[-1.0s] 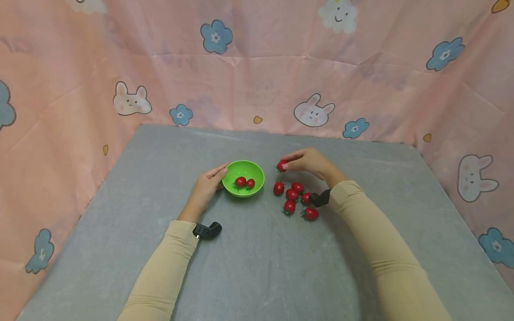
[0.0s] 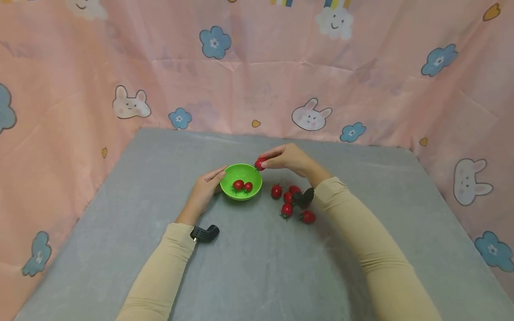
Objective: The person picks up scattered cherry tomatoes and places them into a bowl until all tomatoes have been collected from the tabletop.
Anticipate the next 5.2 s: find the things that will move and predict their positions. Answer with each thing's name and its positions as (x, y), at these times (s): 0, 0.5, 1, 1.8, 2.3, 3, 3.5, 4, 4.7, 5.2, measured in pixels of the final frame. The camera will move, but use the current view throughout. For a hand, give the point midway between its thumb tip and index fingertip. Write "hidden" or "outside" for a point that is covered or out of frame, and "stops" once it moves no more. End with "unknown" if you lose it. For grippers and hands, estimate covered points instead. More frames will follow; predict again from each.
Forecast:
red cherry tomato: (261, 164) (252, 167) (245, 170) (239, 174) (236, 174) (239, 180) stops
right hand: (267, 162) (258, 166) (252, 168) (244, 172) (242, 172) (246, 168) (265, 167) (291, 168) (316, 188) (318, 201)

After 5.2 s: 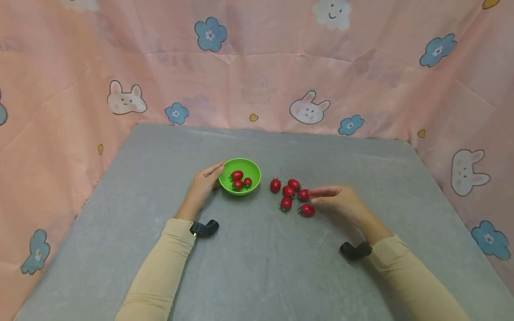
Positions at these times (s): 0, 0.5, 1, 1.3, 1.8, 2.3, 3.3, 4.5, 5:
red cherry tomato: (308, 210) (308, 210) (307, 210) (308, 207) (300, 189) (280, 177) (249, 170) (235, 174) (232, 177)
right hand: (316, 195) (314, 201) (313, 207) (314, 204) (307, 186) (287, 175) (255, 169) (241, 173) (238, 175)

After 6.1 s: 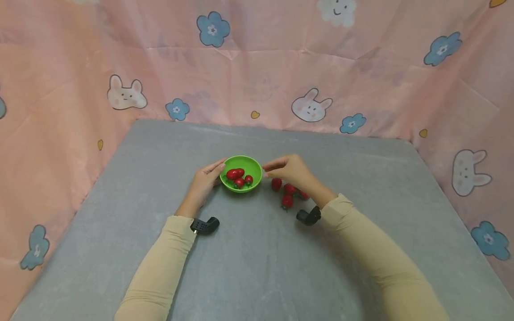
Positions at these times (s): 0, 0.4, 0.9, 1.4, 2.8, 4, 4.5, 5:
red cherry tomato: (304, 194) (304, 194) (304, 194) (304, 194) (304, 195) (298, 182) (291, 177) (278, 172)
right hand: (271, 171) (291, 173) (304, 178) (311, 183) (309, 192) (304, 179) (298, 174) (285, 169)

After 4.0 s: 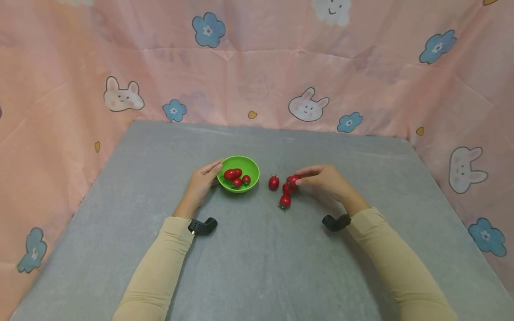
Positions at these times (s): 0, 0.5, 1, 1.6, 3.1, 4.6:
red cherry tomato: (295, 181) (288, 176) (274, 171) (260, 167) (239, 161) (234, 163)
right hand: (301, 178) (295, 173) (282, 168) (267, 164) (247, 158) (241, 161)

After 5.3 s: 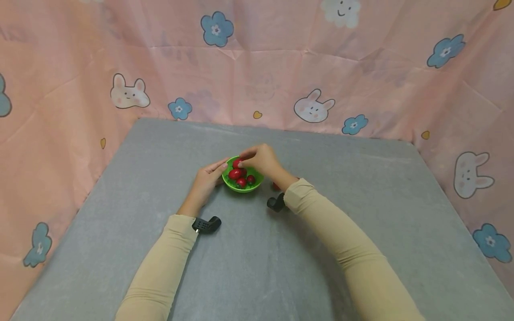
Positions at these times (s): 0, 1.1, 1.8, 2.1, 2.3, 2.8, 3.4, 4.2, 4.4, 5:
right hand: (246, 161) (286, 163) (303, 169) (305, 171) (306, 171) (307, 174) (305, 177) (303, 179) (303, 179) (304, 171)

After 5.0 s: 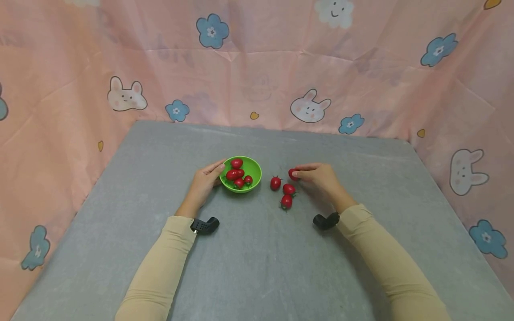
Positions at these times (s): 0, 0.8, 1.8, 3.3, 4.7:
red cherry tomato: (294, 174) (278, 165) (260, 161) (248, 167) (249, 170)
right hand: (301, 171) (286, 160) (266, 157) (251, 164) (257, 162)

